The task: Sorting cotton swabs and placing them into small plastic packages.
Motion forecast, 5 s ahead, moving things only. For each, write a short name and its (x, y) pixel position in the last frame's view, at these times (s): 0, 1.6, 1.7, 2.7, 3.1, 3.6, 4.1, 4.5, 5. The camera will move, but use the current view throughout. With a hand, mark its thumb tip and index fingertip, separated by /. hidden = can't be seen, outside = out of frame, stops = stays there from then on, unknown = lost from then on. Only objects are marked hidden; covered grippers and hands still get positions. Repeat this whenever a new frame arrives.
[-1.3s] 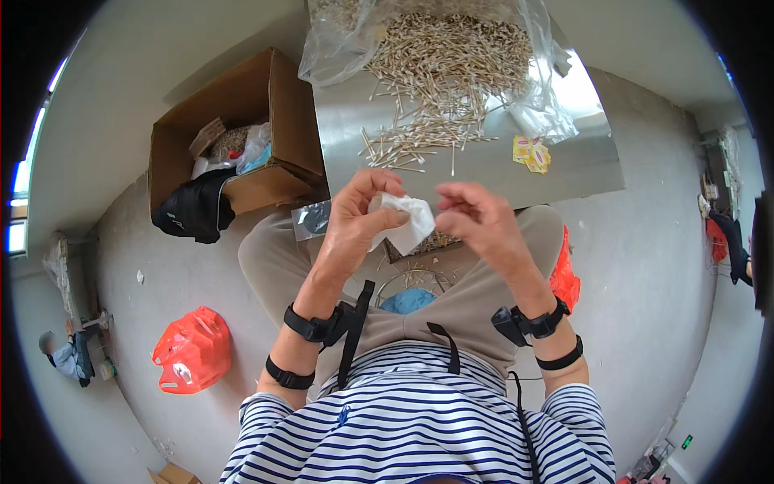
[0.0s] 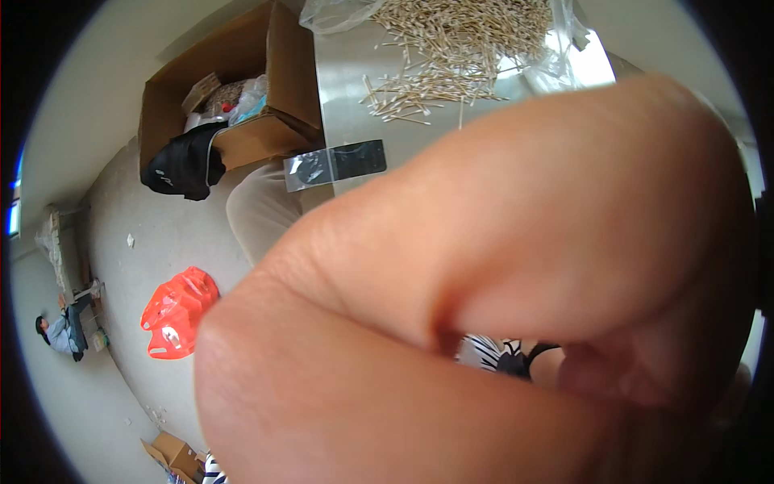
crumpled white tissue: hidden (537, 109) (531, 113) (497, 132) (464, 138) (408, 47) (612, 75) (592, 51) (592, 51)
left hand: (514, 358)/(513, 282) (528, 142)/(518, 138) (517, 138)/(505, 139) (484, 137)/(490, 129) (459, 129)/(463, 127) (405, 43)/(413, 33) (432, 66)/(437, 59) (327, 112)/(328, 103) (351, 117)/(350, 113)
right hand: (573, 242)/(603, 260) (527, 160)/(533, 140) (532, 154)/(543, 132) (511, 140)/(512, 138) (480, 134)/(483, 140) (483, 110)/(491, 101) (608, 85)/(607, 85) (563, 95)/(559, 95) (420, 129)/(426, 125)

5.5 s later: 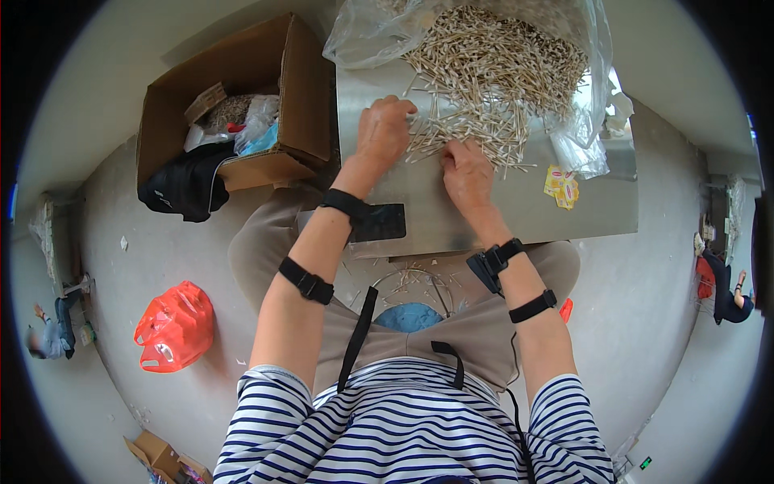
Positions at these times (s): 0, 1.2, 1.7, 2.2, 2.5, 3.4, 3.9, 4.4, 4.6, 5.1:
left hand: (407, 122)/(409, 114) (399, 182)/(401, 180) (413, 145)/(416, 143) (404, 176)/(405, 172) (408, 191)/(408, 188) (414, 179)/(414, 175) (404, 190)/(403, 184) (405, 192)/(405, 188) stops
right hand: (446, 159)/(447, 156) (465, 186)/(468, 183) (475, 178)/(474, 170) (462, 174)/(460, 171) (435, 176)/(434, 177) (437, 187)/(435, 183) (446, 187)/(446, 185) (431, 198)/(433, 198) (431, 200)/(432, 201) (435, 189)/(439, 188)

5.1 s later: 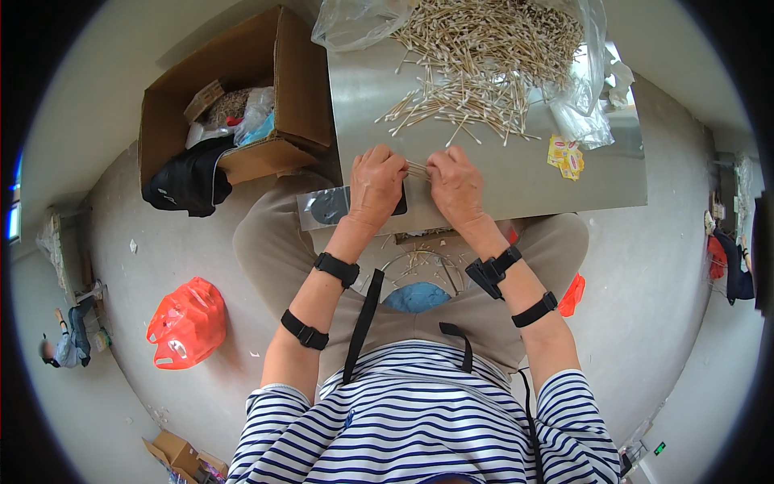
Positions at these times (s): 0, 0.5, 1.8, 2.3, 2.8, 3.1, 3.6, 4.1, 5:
small bunch of cotton swabs: (416, 169) (422, 166) (422, 166) (422, 166) (422, 166) (422, 166) (422, 166) (432, 166) (434, 167)
left hand: (404, 171)/(403, 169) (395, 130)/(388, 132) (397, 130)/(393, 126) (399, 129)/(397, 128) (402, 119)/(400, 116) (395, 114)/(394, 112) (425, 145)/(426, 145) stops
right hand: (432, 165)/(436, 163) (455, 152)/(464, 152) (464, 131)/(470, 127) (465, 115)/(468, 113) (458, 132)/(457, 128) (472, 124)/(472, 123) (453, 139)/(453, 137) (466, 142)/(465, 139) (455, 144)/(456, 141)

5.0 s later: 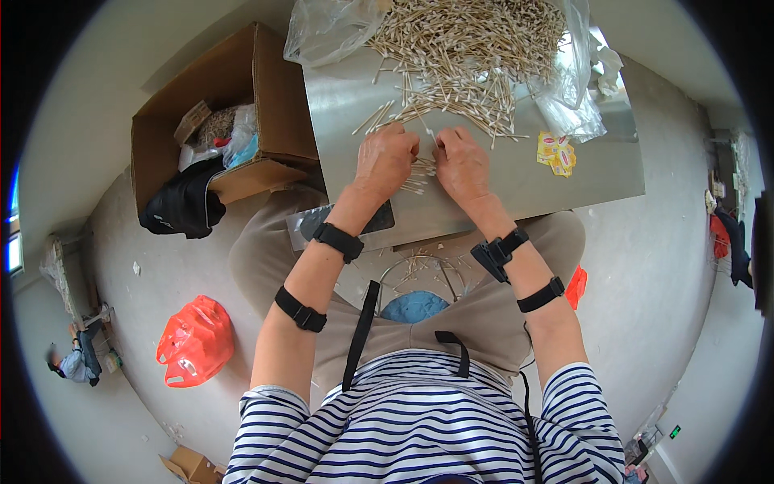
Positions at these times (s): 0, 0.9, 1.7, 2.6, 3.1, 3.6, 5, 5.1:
small bunch of cotton swabs: (418, 177) (398, 198) stops
left hand: (408, 152)/(411, 152) (385, 184)/(382, 179) (395, 141)/(398, 139) (371, 104)/(367, 99) (362, 106)/(359, 105) (406, 136)/(407, 134) (401, 130)/(402, 126) (401, 131)/(403, 128)
right hand: (440, 149)/(441, 147) (415, 177)/(413, 175) (431, 138)/(431, 125) (441, 105)/(445, 98) (430, 151)/(424, 148) (469, 136)/(475, 133) (475, 141)/(476, 139) (458, 140)/(456, 138)

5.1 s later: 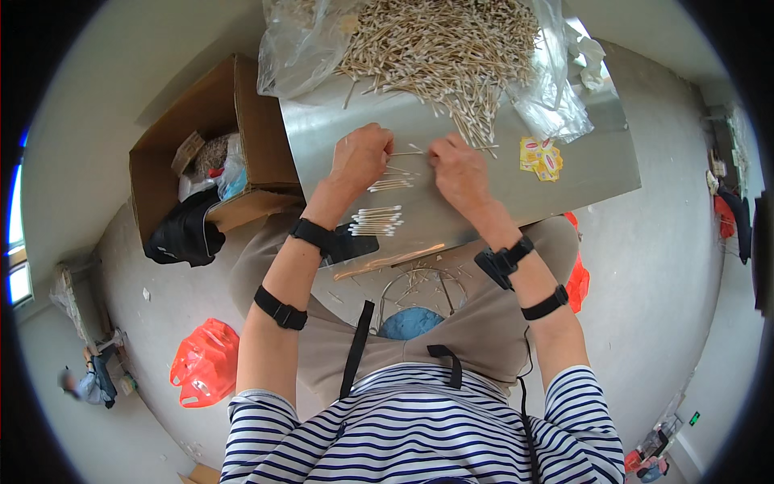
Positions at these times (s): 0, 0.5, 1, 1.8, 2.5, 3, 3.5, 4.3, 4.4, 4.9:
single cotton swab: hidden hidden hidden (450, 137) (464, 155) (483, 251) hidden hidden hidden hidden
left hand: (383, 152)/(385, 149) (384, 158)/(388, 144) (383, 159)/(384, 155) (401, 153)/(402, 147) (451, 150)/(457, 147) (443, 143)/(445, 139) (425, 139)/(427, 136) (387, 152)/(388, 146) (387, 146)/(386, 142) (390, 136)/(392, 130)
right hand: (440, 155)/(437, 154) (416, 162)/(408, 152) (409, 156)/(408, 149) (467, 152)/(473, 153) (470, 153)/(468, 160) (502, 246)/(504, 250) (486, 167)/(487, 162) (440, 120)/(446, 118) (442, 130)/(447, 130) (426, 144)/(427, 141)

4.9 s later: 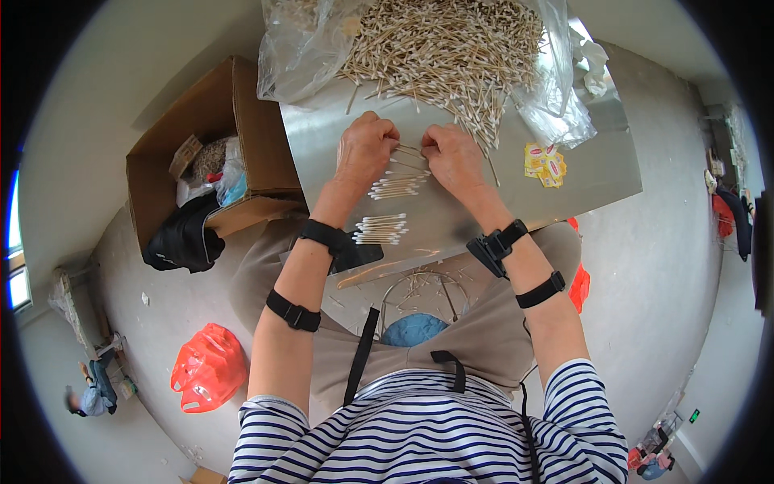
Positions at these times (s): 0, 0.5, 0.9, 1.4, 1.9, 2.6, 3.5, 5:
small bunch of cotton swabs: (400, 179) (403, 178) (401, 176) (401, 181) (362, 182) stops
left hand: (390, 142)/(391, 136) (391, 158)/(392, 154) (389, 150)/(391, 145) (387, 166)/(388, 159) (355, 172)/(357, 162) (437, 177)/(439, 173) (429, 180)/(431, 179) (421, 150)/(425, 147)
right hand: (426, 150)/(427, 147) (463, 152)/(470, 151) (430, 158)/(425, 153) (414, 193)/(424, 165) (383, 186)/(384, 168) (466, 176)/(468, 169) (449, 140)/(465, 136) (485, 162)/(485, 163)

